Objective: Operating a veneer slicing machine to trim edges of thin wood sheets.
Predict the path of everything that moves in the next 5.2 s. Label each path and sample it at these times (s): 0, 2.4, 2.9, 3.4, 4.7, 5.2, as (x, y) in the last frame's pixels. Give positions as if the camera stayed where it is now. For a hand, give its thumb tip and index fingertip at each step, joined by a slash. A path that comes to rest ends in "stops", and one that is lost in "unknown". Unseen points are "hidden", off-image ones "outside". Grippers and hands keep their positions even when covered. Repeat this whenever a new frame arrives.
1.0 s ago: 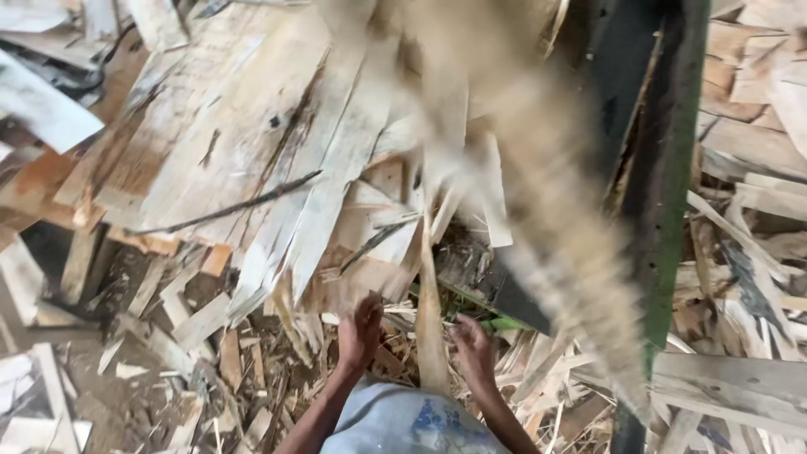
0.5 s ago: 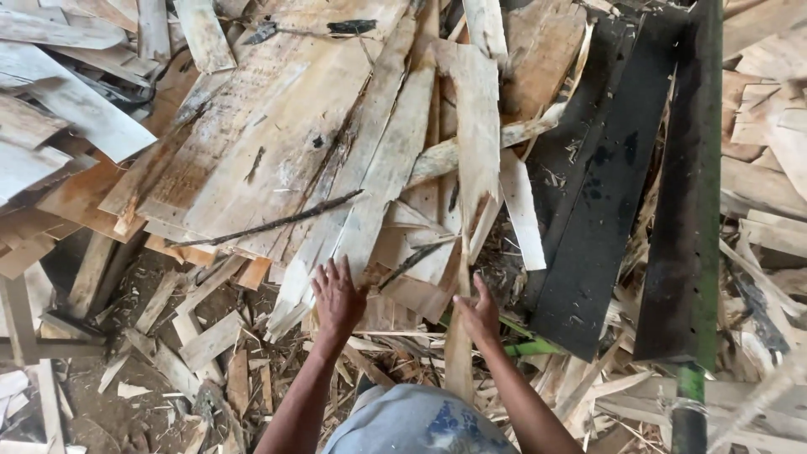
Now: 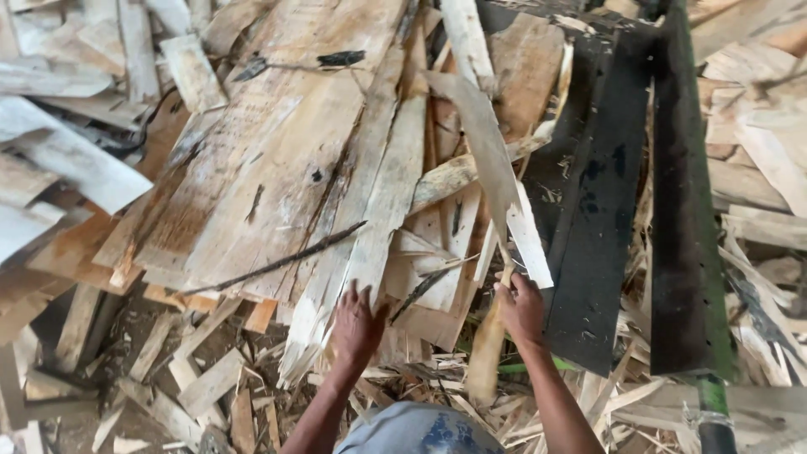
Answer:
broad veneer piece with a brown edge: (492, 170) (394, 343) (370, 309) (412, 278) (518, 265) (494, 253)
green cutter blade arm with black handle: (691, 227) (691, 227) (691, 227) (691, 227) (677, 268) (692, 262)
right hand: (498, 286)/(499, 281) (627, 403)/(621, 392) (669, 336)/(677, 332) (734, 446)/(705, 426) (672, 440)/(685, 424) (696, 443)/(701, 418)

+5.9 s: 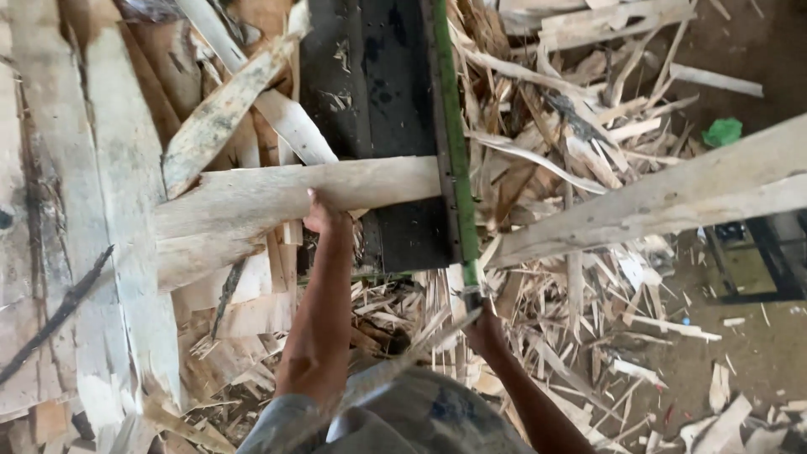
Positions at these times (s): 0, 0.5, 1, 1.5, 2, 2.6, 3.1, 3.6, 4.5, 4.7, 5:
broad veneer piece with a brown edge: (290, 199) (327, 179) (396, 248) (416, 162) (409, 155) (374, 171) (373, 138) (394, 172) (412, 156) stops
green cutter blade arm with black handle: (454, 145) (470, 148) (470, 154) (471, 144) (475, 145) (459, 151) (476, 144) (485, 138) (467, 156) (475, 153) (449, 155)
left hand: (309, 193)/(312, 203) (338, 200)/(331, 193) (376, 301)/(379, 289) (418, 221)/(410, 219) (414, 211)/(402, 206) (373, 229)/(356, 215) (390, 244)/(386, 215) (384, 244)/(375, 222) (406, 223)/(388, 189) stops
right hand: (470, 324)/(479, 307) (488, 340)/(497, 325) (487, 345)/(500, 320) (496, 343)/(502, 312) (504, 334)/(513, 307) (480, 339)/(495, 321) (497, 347)/(510, 324) (508, 351)/(516, 322) (497, 347)/(504, 316) (502, 344)/(512, 318) (475, 333)/(480, 322)

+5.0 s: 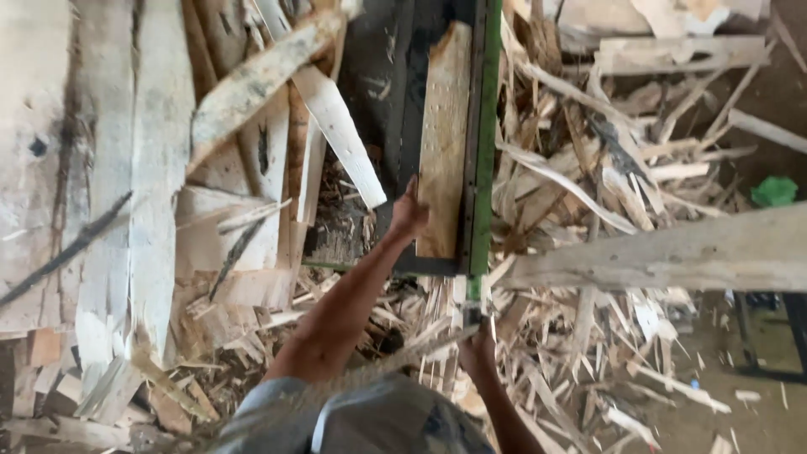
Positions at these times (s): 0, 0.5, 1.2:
broad veneer piece with a brown edge: (443, 141) (418, 184) (286, 188)
green cutter blade arm with black handle: (482, 145) (495, 136) (487, 104)
left hand: (424, 206)/(412, 174) (379, 247)/(381, 221) (230, 327)/(261, 313)
right hand: (470, 324)/(477, 315) (476, 336)/(494, 318) (475, 326)/(490, 314)

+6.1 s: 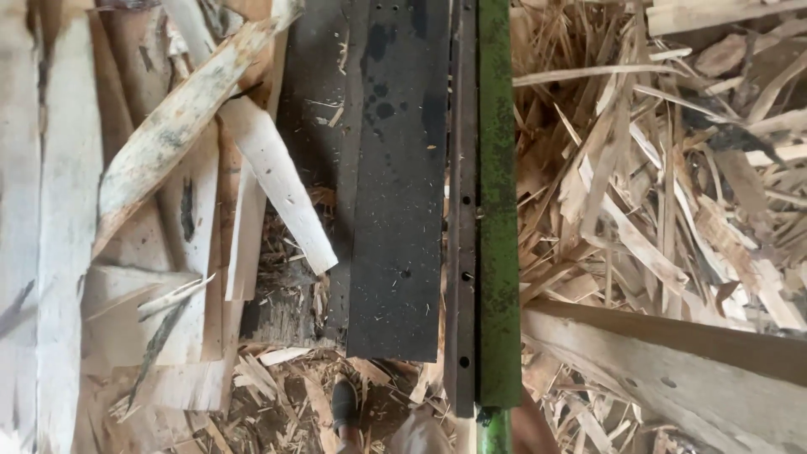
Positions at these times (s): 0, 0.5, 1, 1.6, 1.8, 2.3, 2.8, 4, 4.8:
long tapered pale veneer strip: (66, 227) (66, 227) (66, 227) (61, 208) (111, 210) (149, 218) (437, 223) (500, 356) (469, 334)
narrow pale veneer strip with a frayed end: (18, 227) (18, 227) (18, 227) (53, 250) (77, 250) (92, 250) (203, 211) (114, 215) (114, 215)
right hand: (471, 428)/(481, 422) (442, 400)/(451, 389) (403, 394)/(410, 377) (126, 417)/(169, 359) (178, 364)/(220, 340) (199, 415)/(241, 356) (405, 348)/(451, 339) (495, 354)/(481, 342) (418, 376)/(416, 366)

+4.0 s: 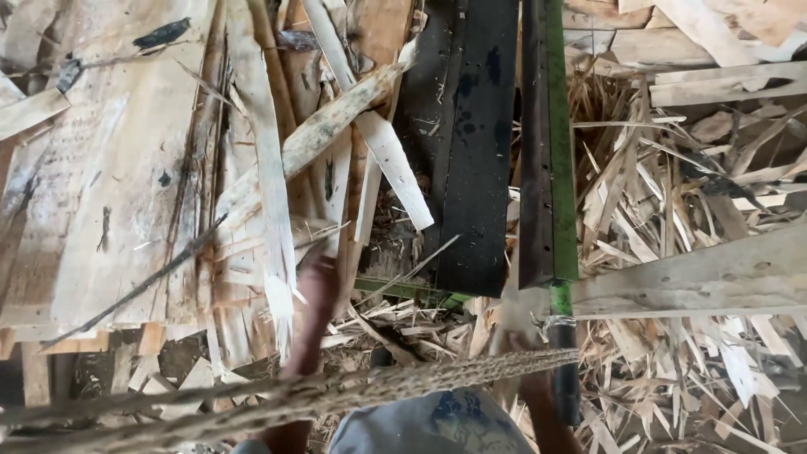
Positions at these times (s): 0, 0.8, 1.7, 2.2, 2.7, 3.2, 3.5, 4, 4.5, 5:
green cutter blade arm with black handle: (551, 151) (551, 151) (551, 151) (551, 151) (550, 153) (528, 171) (539, 166) (560, 159) (562, 158) (552, 162)
long tapered pale veneer strip: (520, 303) (500, 278) (474, 254) (475, 212) (495, 192) (497, 170) (469, 179) (471, 171) (500, 201) (503, 187)
left hand: (320, 253)/(328, 245) (465, 322)/(465, 319) (413, 310)/(417, 300) (442, 304)/(438, 288) (476, 271)/(471, 249) (475, 260)/(477, 240) (431, 261)/(432, 237) (450, 271)/(443, 254) (480, 281)/(471, 258) (489, 275)/(478, 250)
right hand: (515, 307)/(502, 303) (457, 325)/(453, 321) (398, 361)/(391, 356) (456, 330)/(460, 321) (566, 354)/(558, 326) (505, 348)/(523, 334) (521, 352)/(539, 331) (539, 358)/(558, 347) (547, 354)/(563, 341) (540, 356)/(558, 337)

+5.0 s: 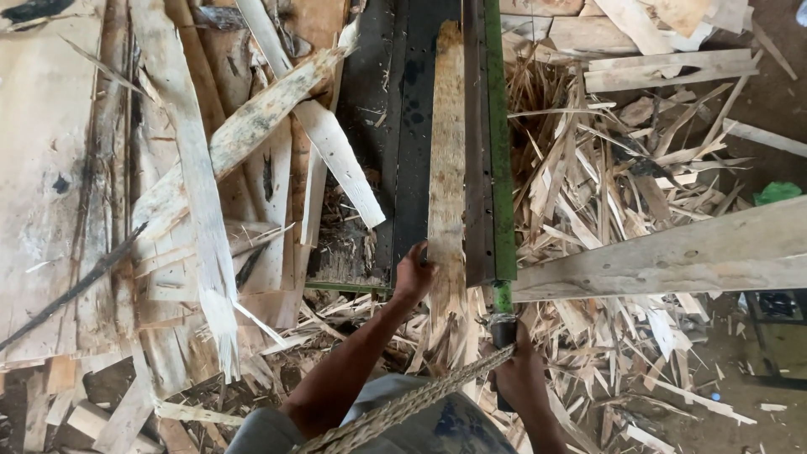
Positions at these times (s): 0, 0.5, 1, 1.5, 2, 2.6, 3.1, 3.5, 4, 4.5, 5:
green cutter blade arm with black handle: (492, 151) (484, 170) (475, 159) (486, 167) (494, 177) (502, 168) (482, 165) (476, 166) (485, 173) (475, 168) (484, 153)
long tapered pale veneer strip: (448, 177) (443, 175) (402, 185) (414, 176) (268, 144) (276, 199) (257, 175) (350, 236) (296, 180) (316, 184) (319, 199)
left hand: (436, 264)/(425, 240) (430, 258)/(421, 236) (367, 291)/(371, 267) (399, 234)/(399, 228) (367, 194)/(365, 192) (392, 203)/(392, 212) (375, 199)/(371, 197) (287, 282)/(291, 268) (247, 177)/(250, 163) (261, 175)/(269, 169) (294, 259)/(295, 253)
right hand: (484, 344)/(501, 324) (474, 347)/(484, 334) (468, 343)/(484, 323) (473, 350)/(492, 336) (485, 347)/(498, 340) (498, 347)/(513, 329) (469, 341)/(485, 328) (470, 347)/(484, 333) (479, 358)/(502, 337) (467, 349)/(487, 329) (480, 351)/(487, 348)

